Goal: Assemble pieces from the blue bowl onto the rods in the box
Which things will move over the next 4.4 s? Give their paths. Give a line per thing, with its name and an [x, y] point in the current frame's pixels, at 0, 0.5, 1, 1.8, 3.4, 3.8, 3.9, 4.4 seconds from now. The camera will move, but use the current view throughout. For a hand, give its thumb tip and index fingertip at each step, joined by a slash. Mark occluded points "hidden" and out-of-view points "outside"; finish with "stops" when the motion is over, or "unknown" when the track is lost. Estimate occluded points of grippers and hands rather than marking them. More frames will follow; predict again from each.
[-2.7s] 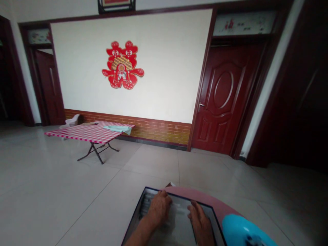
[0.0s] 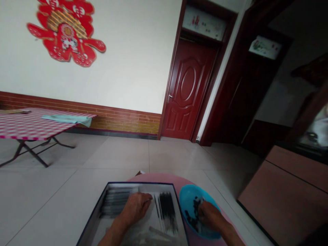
clear pen barrel: hidden hidden hidden [142, 188] [152, 191] [149, 192] [148, 193] [151, 194]
thin black pen refill: [156, 206] [156, 206] [156, 206] [154, 199] [163, 184] [155, 189] [155, 190] [152, 194]
left hand: [148, 202]/[151, 203] [158, 233]/[157, 230] [157, 224]/[160, 226] [142, 190]/[147, 181] [150, 196]/[156, 191] [150, 193]/[156, 188] [149, 194]/[154, 192] [150, 198]/[155, 186]
right hand: [205, 217]/[202, 218] [205, 216]/[200, 215] [204, 213]/[198, 211] [159, 202]/[156, 200] [166, 184]/[161, 183] [159, 188]/[158, 185] [164, 184]/[163, 182] [156, 189]/[155, 191]

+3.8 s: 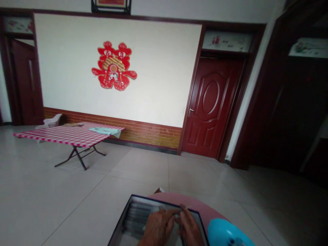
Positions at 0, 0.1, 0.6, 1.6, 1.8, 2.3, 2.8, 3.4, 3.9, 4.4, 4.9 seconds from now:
small black pen tip: hidden hidden hidden hidden hidden hidden hidden hidden hidden [205, 224] [172, 213]
left hand: [172, 218]/[179, 213] [172, 218]/[176, 217] [173, 224]/[178, 210] [165, 217]/[172, 209] [168, 216]/[173, 211] [171, 218]/[172, 222] [167, 221]/[173, 219] [168, 223]/[171, 222] [168, 223]/[171, 223] [170, 221]/[173, 220] [166, 216]/[171, 215]
right hand: [183, 213]/[181, 210] [189, 210]/[187, 207] [180, 214]/[177, 216] [187, 229]/[181, 229] [184, 234]/[178, 233] [219, 237]/[211, 236] outside outside outside [206, 225]/[200, 224] [175, 214]/[172, 211]

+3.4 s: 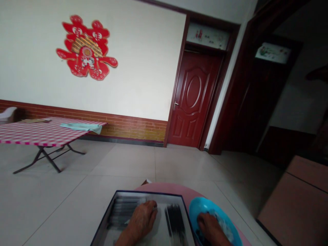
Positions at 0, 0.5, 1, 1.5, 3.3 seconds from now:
small black pen tip: hidden hidden [187, 205] [159, 201] hidden
right hand: [202, 222]/[198, 225] [204, 229]/[198, 232] [188, 205]/[184, 205] [161, 201]/[159, 199] unknown

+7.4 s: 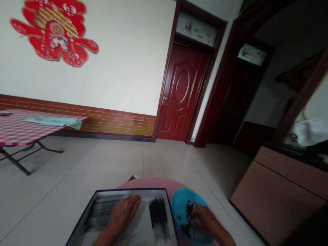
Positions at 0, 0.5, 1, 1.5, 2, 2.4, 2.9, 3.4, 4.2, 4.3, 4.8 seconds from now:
clear pen barrel: hidden hidden hidden [139, 196] [138, 198] [139, 198] [138, 200] [138, 201] [137, 202] [137, 201] [119, 194]
translucent pen cap: hidden hidden [182, 200] [145, 195] [145, 194] [146, 195] [142, 197] [140, 200] [141, 202] [140, 200] hidden
left hand: [138, 201]/[140, 199] [138, 201]/[141, 202] [138, 202]/[140, 205] [136, 199]/[142, 191] [138, 201]/[144, 194] [137, 201]/[143, 197] [137, 201]/[138, 208] [136, 203]/[137, 208] [136, 209]/[137, 210] [137, 207]/[137, 210] [121, 194]/[121, 196]
right hand: [199, 220]/[197, 220] [194, 222]/[193, 220] [180, 202]/[182, 203] [145, 198]/[145, 195] [148, 193]/[147, 193] [149, 192]/[148, 194] [144, 195]/[143, 193] [143, 197]/[141, 196] [144, 198]/[142, 199] [144, 198]/[142, 199] [146, 192]/[146, 190]

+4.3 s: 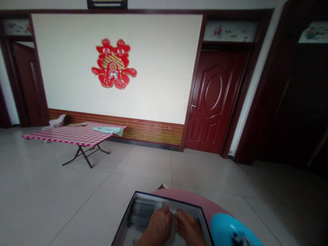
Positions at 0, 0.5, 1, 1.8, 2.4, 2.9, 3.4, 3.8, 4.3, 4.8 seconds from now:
clear pen barrel: [170, 213] [153, 201] [153, 201] hidden hidden hidden hidden hidden hidden hidden
clear pen barrel: hidden hidden hidden hidden hidden hidden hidden [160, 240] [172, 227] [171, 210]
left hand: [170, 220]/[171, 223] [155, 201]/[155, 203] [151, 200]/[152, 203] [151, 203]/[153, 205] [155, 200]/[155, 204] [156, 200]/[157, 199] [154, 198]/[156, 197] [155, 199]/[156, 197] [157, 199]/[160, 200] [164, 199]/[164, 200]
right hand: [178, 211]/[176, 212] [180, 206]/[179, 204] [173, 214]/[171, 212] [184, 219]/[180, 218] [190, 231]/[183, 231] [180, 242]/[173, 243] [167, 240]/[162, 241] [169, 243]/[162, 244] [185, 228]/[181, 230] [182, 223]/[180, 228]

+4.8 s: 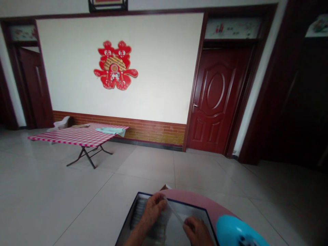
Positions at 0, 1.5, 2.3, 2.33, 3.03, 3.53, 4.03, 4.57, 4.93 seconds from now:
clear pen barrel: [174, 211] [167, 209] [172, 211] [172, 210] [172, 214] stops
thin black pen refill: hidden hidden [187, 214] [187, 213] [187, 210] [185, 209] [179, 211] [177, 213] hidden
left hand: [168, 200]/[167, 201] [169, 204]/[172, 203] [172, 215]/[175, 210] [172, 215]/[175, 209] [172, 216]/[176, 216] [174, 218]/[177, 218] [173, 215]/[174, 223] [174, 216]/[180, 209] [173, 215]/[177, 212]
right hand: [186, 225]/[185, 230] [192, 231]/[187, 232] [189, 216]/[187, 222] [188, 212]/[186, 219] [189, 205]/[185, 205] [184, 207]/[180, 212] [193, 205]/[189, 206] [178, 212]/[175, 214] [216, 225]/[210, 224]

